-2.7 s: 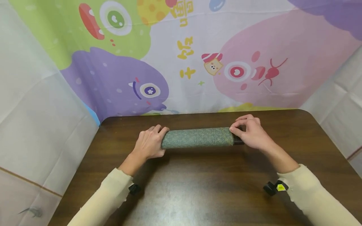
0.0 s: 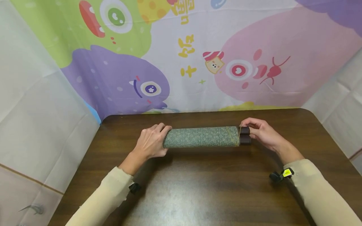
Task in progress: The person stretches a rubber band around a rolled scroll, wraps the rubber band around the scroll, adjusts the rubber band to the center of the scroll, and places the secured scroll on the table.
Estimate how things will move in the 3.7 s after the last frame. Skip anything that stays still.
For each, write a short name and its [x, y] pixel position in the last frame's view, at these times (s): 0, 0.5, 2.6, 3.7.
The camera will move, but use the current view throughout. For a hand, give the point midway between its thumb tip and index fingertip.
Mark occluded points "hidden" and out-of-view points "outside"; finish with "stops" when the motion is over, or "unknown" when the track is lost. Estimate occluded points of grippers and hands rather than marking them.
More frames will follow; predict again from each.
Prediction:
green patterned rolled scroll: [201, 137] [203, 139] [201, 130] [200, 125]
yellow rubber band: [239, 134] [241, 138] [238, 127] [235, 119]

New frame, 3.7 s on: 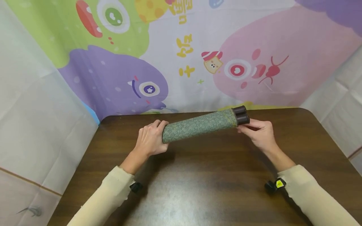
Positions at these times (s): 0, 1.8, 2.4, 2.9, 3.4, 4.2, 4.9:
green patterned rolled scroll: [199, 126] [202, 134] [203, 137] [205, 135] [198, 131] [208, 134] [210, 134]
yellow rubber band: [234, 119] [238, 135] [240, 138] [241, 135] [233, 129] [241, 134] [246, 133]
left hand: [166, 132] [167, 133] [168, 134] [170, 133] [164, 132] [171, 133] [173, 132]
right hand: [234, 125] [231, 136] [237, 151] [231, 148] [238, 126] [230, 133] [235, 131]

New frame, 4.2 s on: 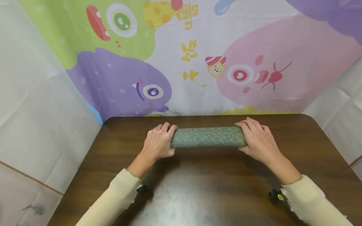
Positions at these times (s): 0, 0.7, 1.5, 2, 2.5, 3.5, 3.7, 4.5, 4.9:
yellow rubber band: [243, 137] [248, 137] [252, 137] [248, 137] hidden hidden hidden hidden [244, 135]
right hand: [232, 136] [237, 134] [242, 134] [241, 135] [237, 134] [238, 132] stops

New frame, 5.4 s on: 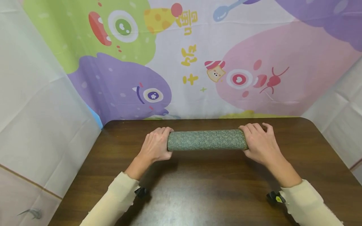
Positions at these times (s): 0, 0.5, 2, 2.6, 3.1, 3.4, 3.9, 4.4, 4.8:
green patterned rolled scroll: [209, 140] [213, 140] [211, 139] [218, 141] [211, 139] [213, 142] [214, 143] [209, 139] [211, 140]
yellow rubber band: [244, 140] hidden [241, 138] [240, 139] [238, 139] [237, 139] stops
right hand: [238, 137] [232, 136] [237, 136] [230, 138] [235, 136] [231, 139] [224, 140] [231, 136] [232, 136]

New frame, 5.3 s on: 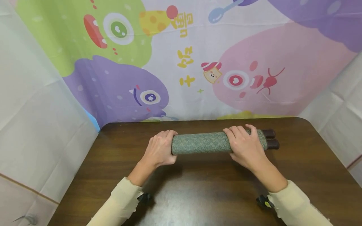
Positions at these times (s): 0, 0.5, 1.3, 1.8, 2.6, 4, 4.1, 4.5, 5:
green patterned rolled scroll: [217, 143] [213, 142] [215, 141] [217, 141] [218, 143] [213, 140] [215, 141] [224, 144] [215, 141]
yellow rubber band: [231, 140] [231, 140] hidden hidden hidden [220, 140] [222, 140] [220, 140] [216, 141]
right hand: [223, 139] [226, 139] [226, 136] [220, 140] [215, 141] [221, 138] [220, 139] [210, 140] [218, 140]

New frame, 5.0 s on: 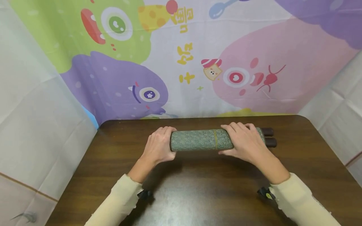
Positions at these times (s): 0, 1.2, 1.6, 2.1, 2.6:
green patterned rolled scroll: [214, 139] [205, 139] [204, 141] [203, 144] hidden
yellow rubber band: [215, 139] [208, 139] [207, 141] [206, 144] hidden

